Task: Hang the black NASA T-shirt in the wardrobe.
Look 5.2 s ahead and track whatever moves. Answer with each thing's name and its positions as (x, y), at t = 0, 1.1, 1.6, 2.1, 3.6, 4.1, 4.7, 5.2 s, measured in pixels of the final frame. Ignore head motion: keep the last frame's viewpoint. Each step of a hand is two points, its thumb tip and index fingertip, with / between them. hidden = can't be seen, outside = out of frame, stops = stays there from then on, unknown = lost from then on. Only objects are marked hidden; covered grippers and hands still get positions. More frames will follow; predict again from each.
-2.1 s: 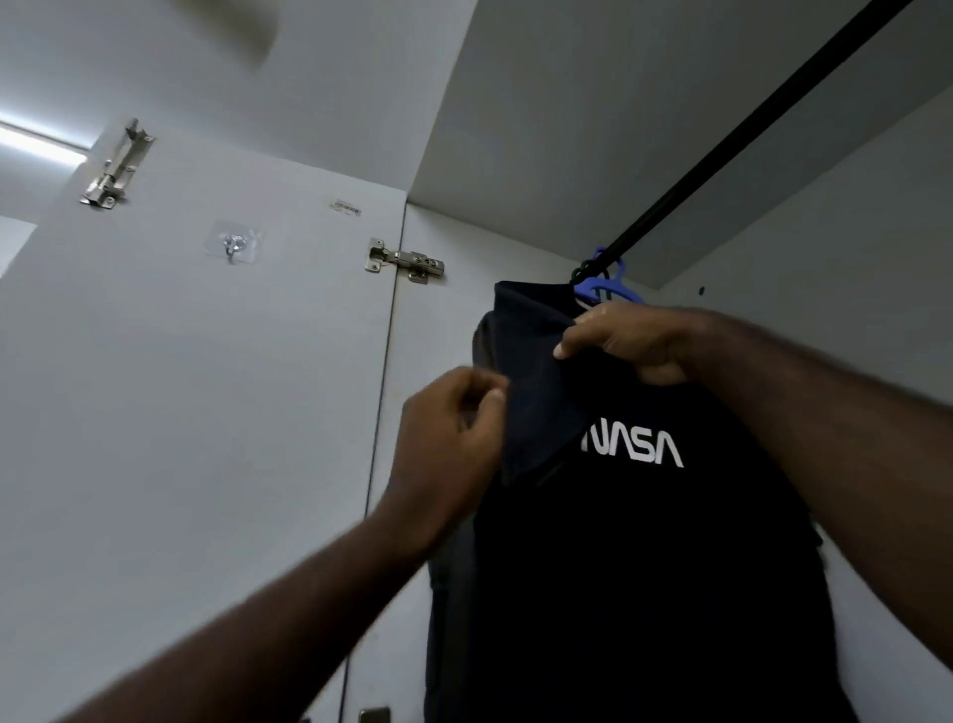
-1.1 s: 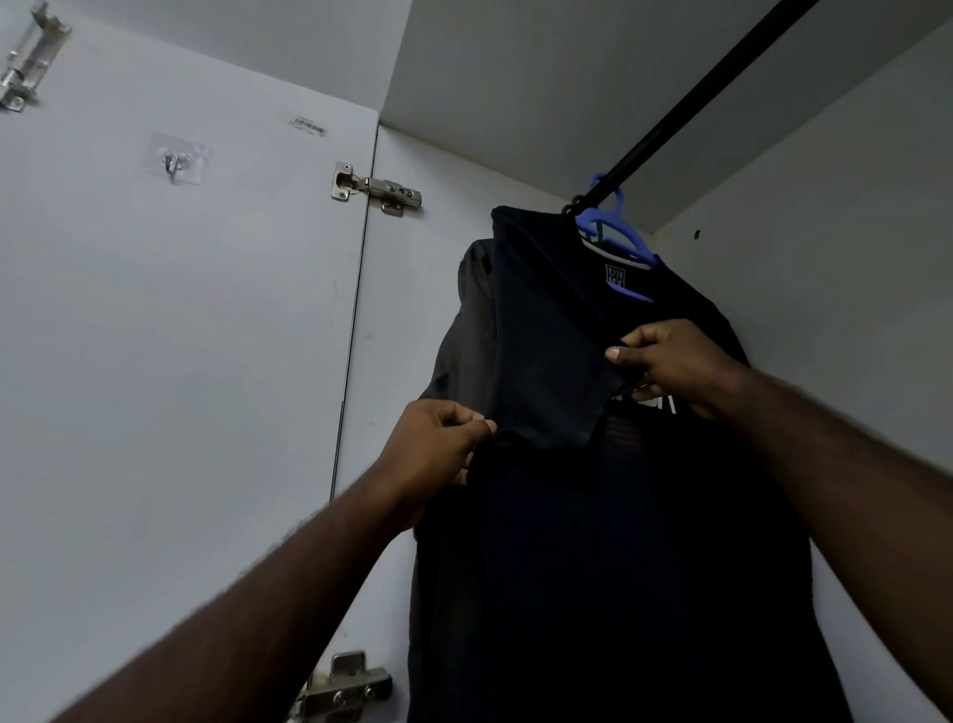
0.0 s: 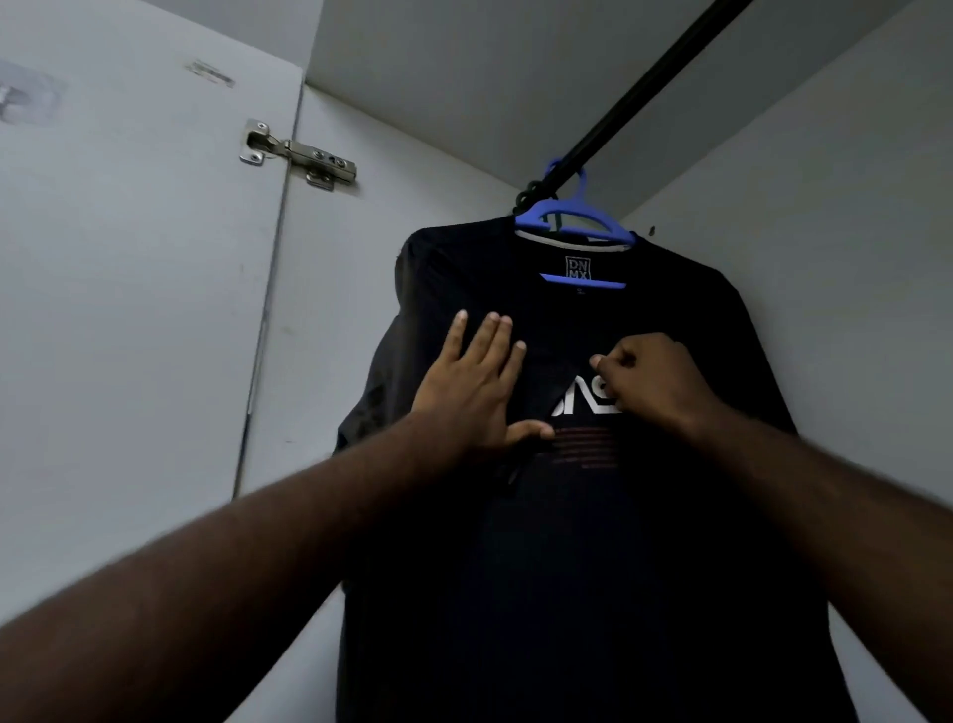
black NASA T-shirt: (581, 499) (606, 479) (614, 474) (611, 492) (630, 600) (619, 651) (629, 679) (634, 704)
left hand: (552, 423)/(515, 334) (675, 398)/(670, 343) (713, 272)/(717, 321) (672, 333)/(687, 301) (447, 705)/outside outside outside outside
right hand: (592, 355)/(605, 381) (857, 301)/(873, 324) (762, 320)/(750, 299) (754, 405)/(748, 436) (824, 658)/(819, 648) outside outside outside

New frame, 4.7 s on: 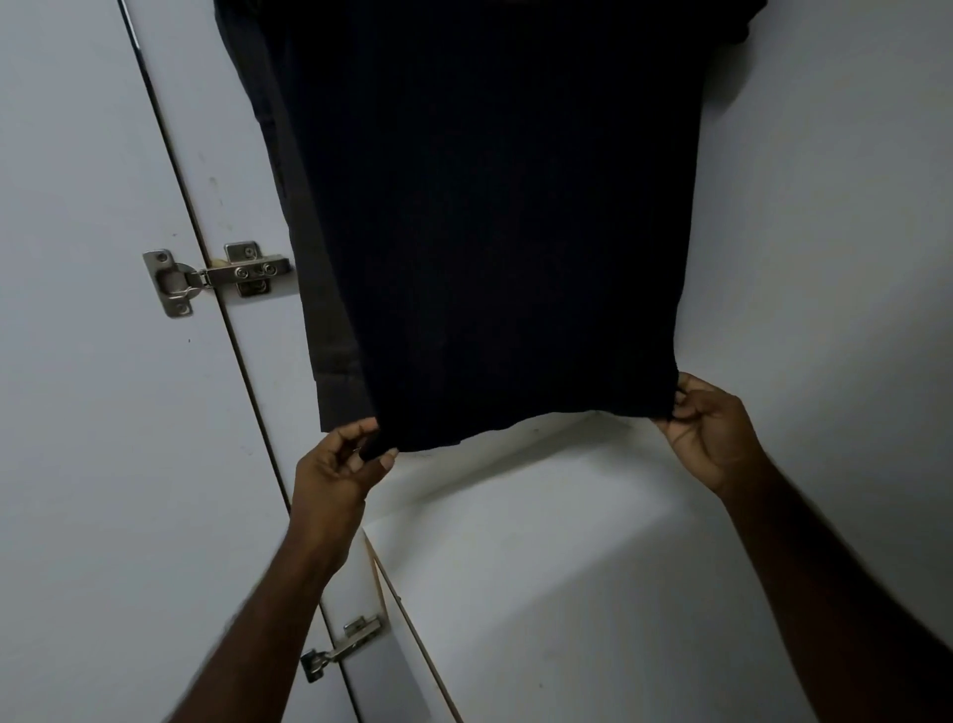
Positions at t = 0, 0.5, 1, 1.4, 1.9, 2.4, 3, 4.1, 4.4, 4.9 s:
black NASA T-shirt: (499, 186) (491, 188) (503, 201) (503, 203) (501, 197) (497, 179) (484, 211) (467, 394) (467, 394) hidden
left hand: (393, 463)/(383, 423) (353, 430)/(359, 416) (362, 467)/(357, 413) (311, 465)/(302, 444) (278, 477)/(300, 444) (362, 364)/(331, 347) (306, 370)/(305, 373) outside outside unknown
right hand: (669, 408)/(646, 377) (668, 379)/(672, 369) (698, 394)/(704, 386) (728, 409)/(731, 396) (736, 417)/(717, 399) (656, 307)/(667, 299) (666, 359)/(664, 364) outside unknown

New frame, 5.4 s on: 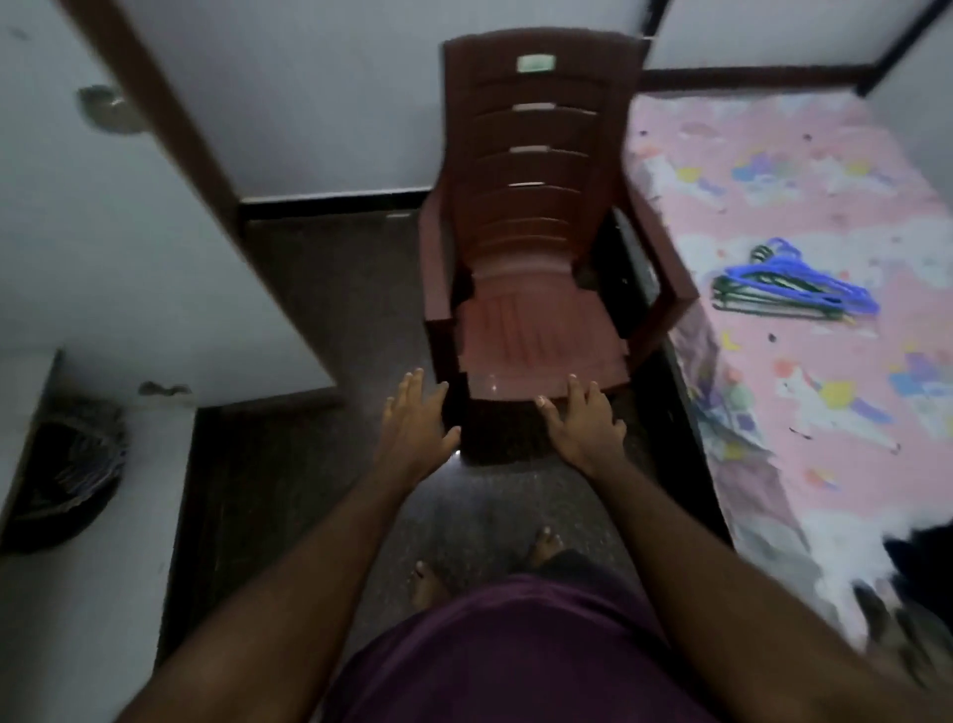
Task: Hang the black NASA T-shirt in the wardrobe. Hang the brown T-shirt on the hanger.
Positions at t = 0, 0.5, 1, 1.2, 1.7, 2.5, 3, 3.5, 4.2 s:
brown T-shirt with orange print: (911, 648) (911, 648) (911, 648) (911, 648) (911, 648) outside outside outside (921, 379)
left hand: (458, 426)/(439, 377) (796, 482)/(787, 438) (910, 512)/(912, 502) (945, 501)/(950, 490) outside outside outside outside outside
right hand: (540, 396)/(573, 376) (923, 524)/(940, 536) outside outside outside outside outside outside outside

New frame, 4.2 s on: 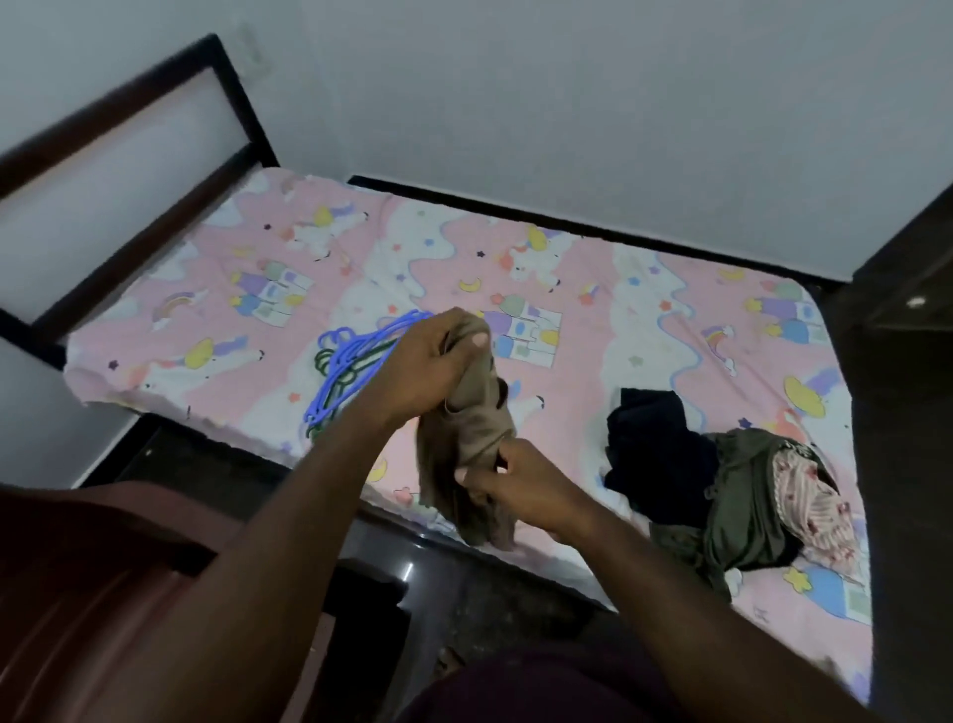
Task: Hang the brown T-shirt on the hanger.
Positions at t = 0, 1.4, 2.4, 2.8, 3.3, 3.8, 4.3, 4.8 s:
brown T-shirt with orange print: (466, 432) (444, 389) (497, 365) (511, 436) (510, 410) (521, 439) (500, 396) (514, 439)
left hand: (484, 332)/(488, 341) (249, 300)/(268, 317) (366, 330)/(337, 340) (356, 442)/(353, 437) (359, 488)/(358, 481) (363, 406)/(366, 398) (366, 502)/(372, 490) (381, 504)/(396, 501)
right hand: (465, 472)/(463, 467) (514, 248)/(540, 256) (613, 300)/(630, 281) (649, 370)/(640, 374) (663, 424)/(655, 424) (648, 342)/(630, 340) (659, 425)/(652, 432) (650, 419)/(631, 420)

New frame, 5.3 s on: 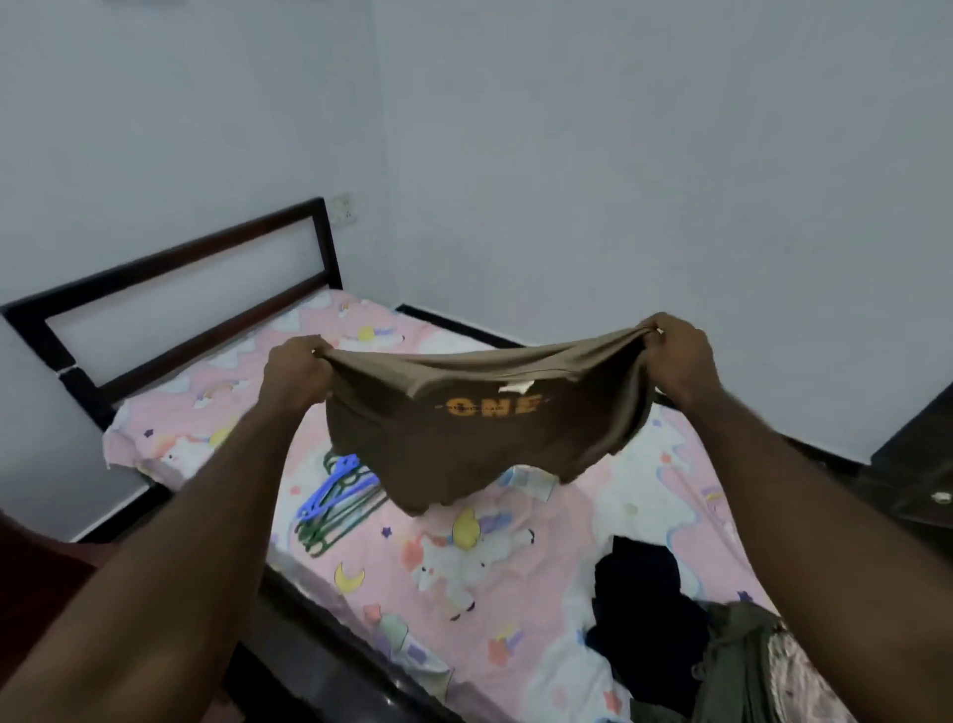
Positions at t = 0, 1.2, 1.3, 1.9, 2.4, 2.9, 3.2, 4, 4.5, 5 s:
brown T-shirt with orange print: (476, 420) (445, 478) (453, 486) (500, 451) (493, 498) (486, 493) (487, 511) (493, 491) (496, 479) (501, 475)
left hand: (314, 377)/(333, 361) (300, 394)/(317, 386) (317, 408)/(327, 397) (426, 397)/(409, 382) (396, 576)/(383, 564) (393, 521)/(388, 518) (394, 546)/(391, 549) unknown
right hand: (650, 347)/(636, 344) (655, 410)/(649, 408) (647, 413)/(639, 416) (588, 413)/(596, 400) (543, 606)/(561, 596) (570, 553)/(572, 556) (550, 576)/(550, 585) unknown

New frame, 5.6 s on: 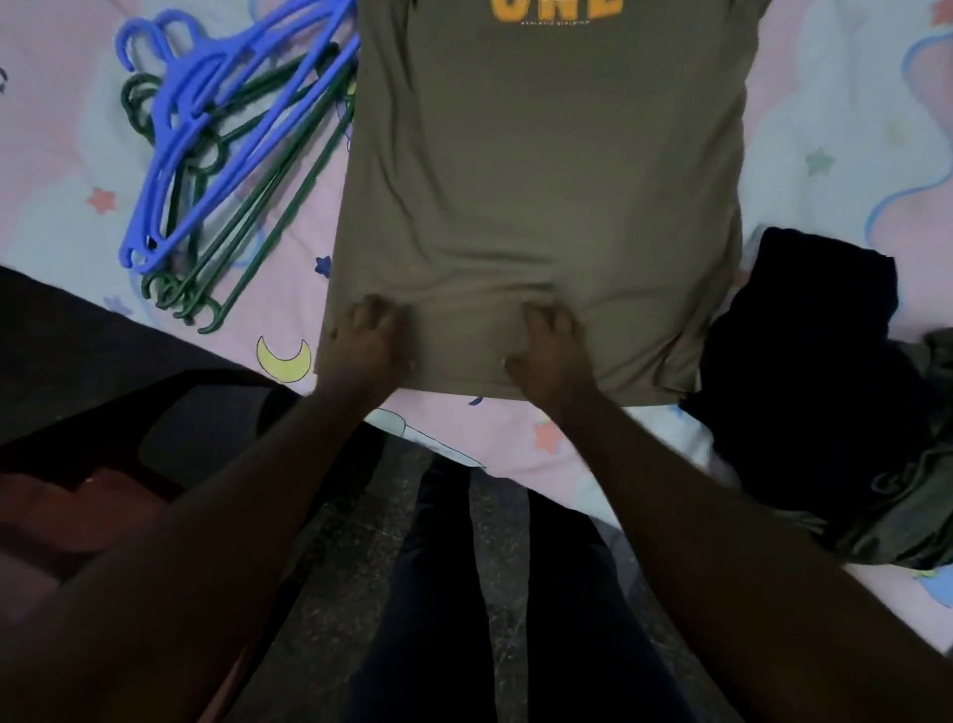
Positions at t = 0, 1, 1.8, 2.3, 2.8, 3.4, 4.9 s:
brown T-shirt with orange print: (543, 171) (532, 213) (532, 213) (535, 268) (533, 249) (516, 258) (530, 255)
blue plastic hanger: (223, 119) (212, 104) (664, 375) (656, 493) (603, 539) (589, 441) (466, 332)
left hand: (406, 367)/(393, 312) (201, 213)/(193, 210) (628, 486)/(605, 472) (509, 392)/(495, 386) (509, 356)/(508, 368) (463, 344)/(453, 314) (313, 295)/(343, 289)
right hand: (509, 362)/(526, 311) (484, 357)/(512, 286) (663, 367)/(663, 365) (665, 416)/(648, 413) (612, 464)/(593, 462) (641, 417)/(628, 420) (721, 357)/(715, 353)

